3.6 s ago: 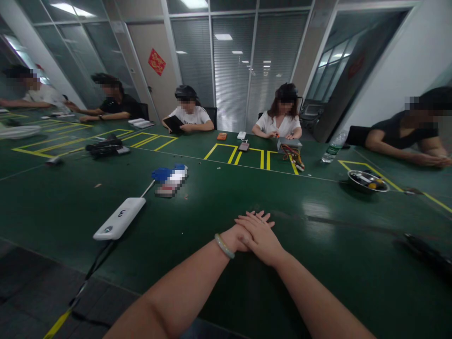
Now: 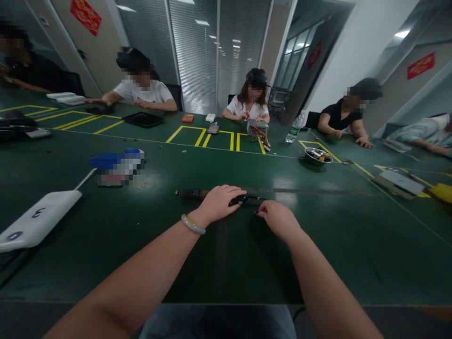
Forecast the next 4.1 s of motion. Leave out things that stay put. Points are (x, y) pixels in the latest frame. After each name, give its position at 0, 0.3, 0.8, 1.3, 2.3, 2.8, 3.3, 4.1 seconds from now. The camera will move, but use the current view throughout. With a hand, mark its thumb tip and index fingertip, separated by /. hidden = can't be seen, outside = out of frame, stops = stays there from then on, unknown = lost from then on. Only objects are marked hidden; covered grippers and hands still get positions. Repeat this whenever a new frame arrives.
left hand: (240, 205)/(246, 192) (235, 212)/(243, 200) (237, 210)/(242, 201) (241, 209)/(243, 204) (243, 208)/(243, 205) (243, 208)/(243, 205) (242, 208)/(242, 204) (241, 208)/(242, 199)
right hand: (260, 213)/(261, 213) (276, 196)/(276, 198) (251, 207)/(251, 205) (253, 213)/(252, 208) (251, 209)/(248, 207) (248, 208)/(246, 208) stops

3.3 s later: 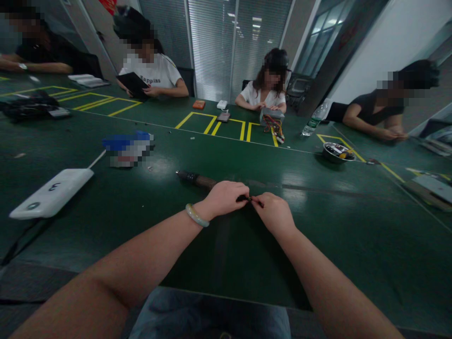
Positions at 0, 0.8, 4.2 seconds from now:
left hand: (247, 201)/(248, 198) (246, 202)/(248, 192) (244, 215)/(257, 197)
right hand: (255, 202)/(252, 202) (253, 200)/(251, 200) (213, 211)/(211, 194)

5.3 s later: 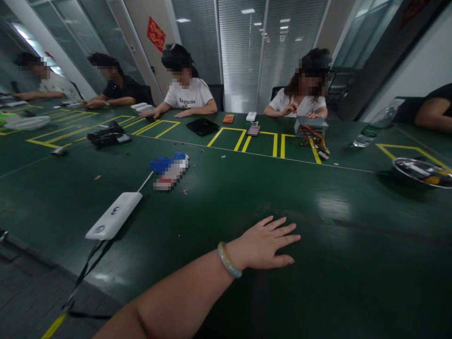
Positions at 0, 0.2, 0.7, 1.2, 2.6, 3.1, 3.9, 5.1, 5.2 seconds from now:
left hand: (295, 263)/(303, 237) (294, 263)/(303, 237) (295, 265)/(303, 238) (300, 265)/(302, 219) (292, 246)/(297, 235) (287, 237)/(288, 228) (287, 240)/(291, 235) (291, 236)/(291, 231) (290, 235)/(291, 232)

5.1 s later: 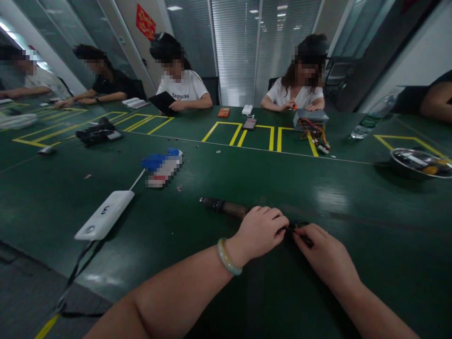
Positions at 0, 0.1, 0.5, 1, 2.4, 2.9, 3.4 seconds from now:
right hand: (298, 236)/(296, 235) (298, 236)/(296, 235) (298, 235)/(297, 235) (298, 232)/(299, 233) (294, 232)/(295, 234) (294, 233)/(294, 234) (292, 228)/(291, 228)

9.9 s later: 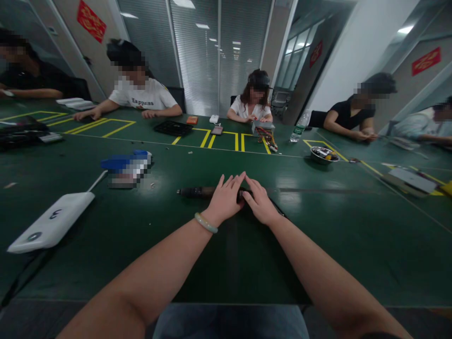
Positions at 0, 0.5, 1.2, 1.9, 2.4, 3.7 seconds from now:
left hand: (244, 200)/(245, 175) (247, 199)/(249, 190) (249, 202)/(250, 197) (250, 202)/(252, 199) (251, 202)/(251, 199) (251, 202)/(253, 195)
right hand: (245, 192)/(243, 178) (311, 230)/(309, 223) (281, 196)/(273, 193) (264, 202)/(264, 202) (261, 203)/(261, 204) (257, 200)/(256, 201)

